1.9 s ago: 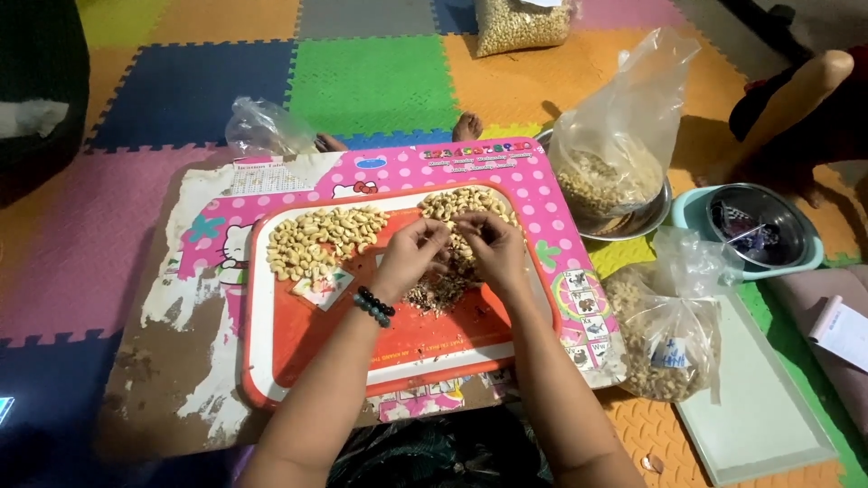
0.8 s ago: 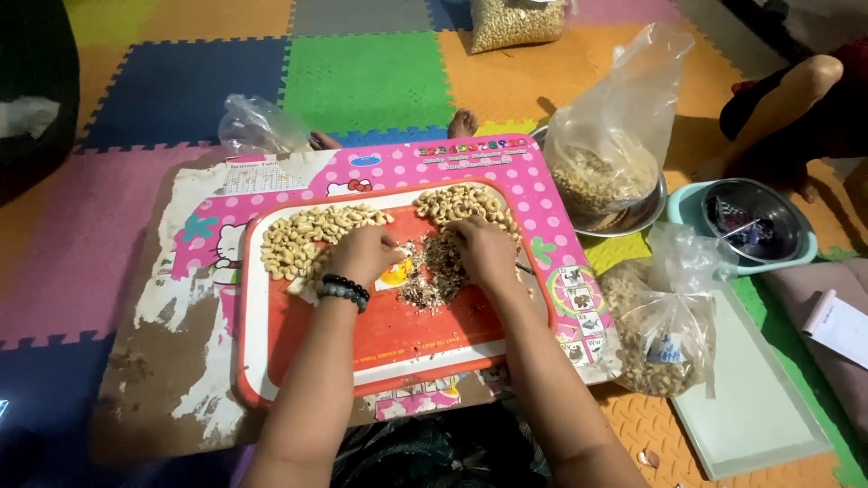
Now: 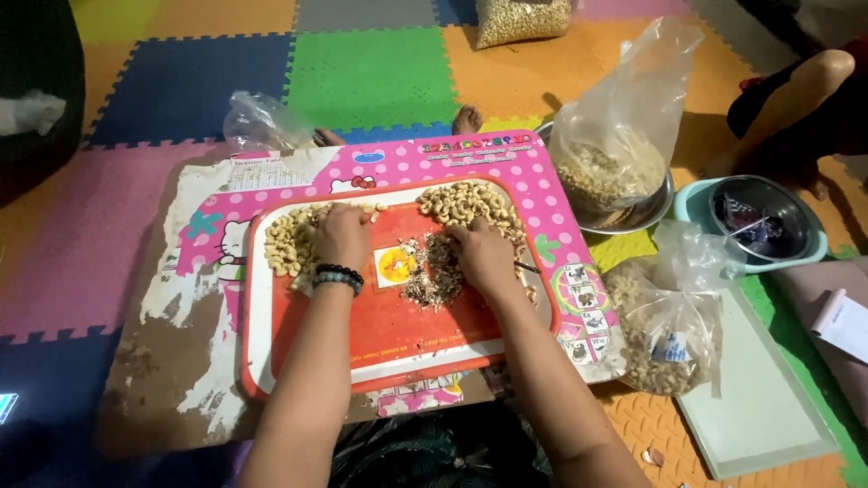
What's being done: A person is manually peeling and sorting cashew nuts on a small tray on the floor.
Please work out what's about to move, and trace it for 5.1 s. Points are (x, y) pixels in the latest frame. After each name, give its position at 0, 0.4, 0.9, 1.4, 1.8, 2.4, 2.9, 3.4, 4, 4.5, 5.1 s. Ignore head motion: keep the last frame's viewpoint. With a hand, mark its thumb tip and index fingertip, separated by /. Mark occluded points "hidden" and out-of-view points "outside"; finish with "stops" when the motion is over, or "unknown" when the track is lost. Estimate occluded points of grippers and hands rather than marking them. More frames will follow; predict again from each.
small dark peeling knife: (525, 267) (461, 238) hidden hidden hidden hidden hidden hidden hidden hidden hidden
left hand: (377, 218)/(365, 213) (440, 231)/(439, 220) (427, 217)/(426, 205) (432, 219)/(430, 209) (431, 218)/(429, 210) (435, 219)/(431, 206) (436, 216)/(431, 204) (439, 226)/(434, 217) (440, 225)/(435, 216) (432, 219)/(434, 218) (427, 220)/(431, 223)
right hand: (453, 245)/(450, 234) (446, 235)/(448, 227) (459, 217)/(450, 199) (443, 229)/(443, 205) (443, 225)/(442, 208) (444, 227)/(440, 205) (451, 225)/(444, 203) (451, 228)/(444, 212) stops

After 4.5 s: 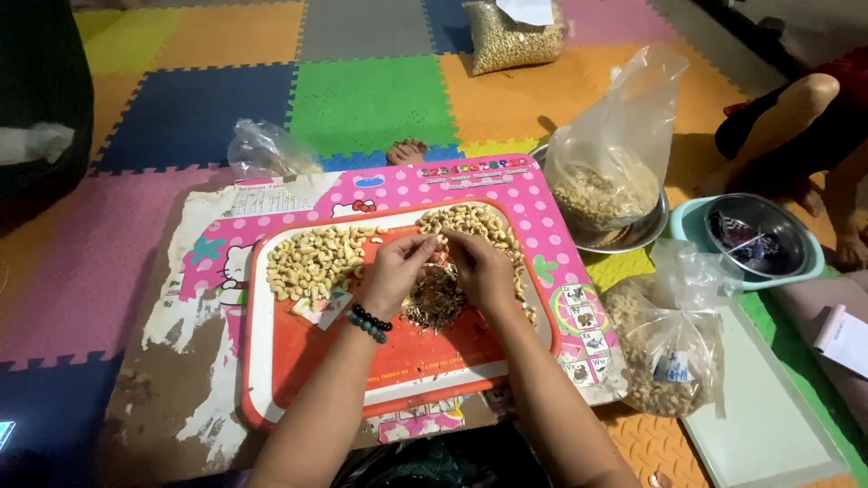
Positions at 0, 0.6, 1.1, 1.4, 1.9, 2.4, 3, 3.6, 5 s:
small dark peeling knife: hidden hidden hidden (489, 243) (532, 298) (528, 296) (534, 302) (477, 245) hidden
cashew nut: (441, 237) (438, 239) (439, 239) (414, 229) hidden hidden hidden hidden hidden
left hand: (432, 239)/(434, 237) (428, 240)/(431, 242) (433, 241)/(435, 239) (412, 234)/(411, 229) (443, 262)/(448, 258) (442, 269)/(445, 262) (437, 259)/(435, 260) (442, 249)/(444, 246) (437, 243)/(433, 232)
right hand: (452, 244)/(446, 231) (453, 245)/(446, 233) (449, 249)/(442, 234) (476, 231)/(482, 210) (465, 266)/(464, 235) (462, 265)/(464, 237) (473, 251)/(478, 224) (453, 247)/(468, 211) (445, 249)/(441, 233)

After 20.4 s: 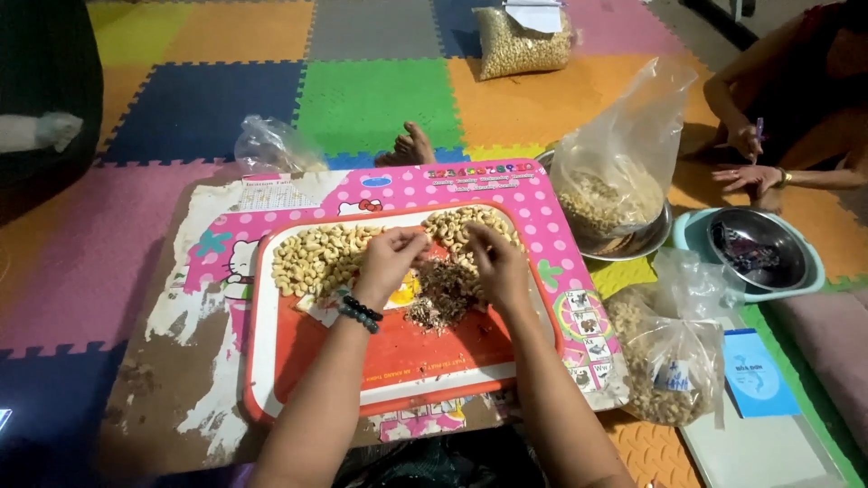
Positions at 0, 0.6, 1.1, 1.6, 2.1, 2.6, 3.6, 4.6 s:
small dark peeling knife: hidden (522, 290) (468, 253) hidden hidden hidden hidden hidden
left hand: (425, 237)/(423, 235) (438, 296)/(445, 278) (447, 250)/(439, 242) (434, 238)/(438, 232) (432, 237)/(435, 233) (433, 239)/(433, 229) (435, 234)/(435, 235) (440, 243)/(436, 232)
right hand: (472, 237)/(467, 224) (456, 259)/(453, 243) (446, 259)/(454, 221) (479, 235)/(478, 213) (452, 247)/(444, 231) (448, 248)/(442, 234) (448, 252)/(441, 239) (448, 248)/(448, 230)

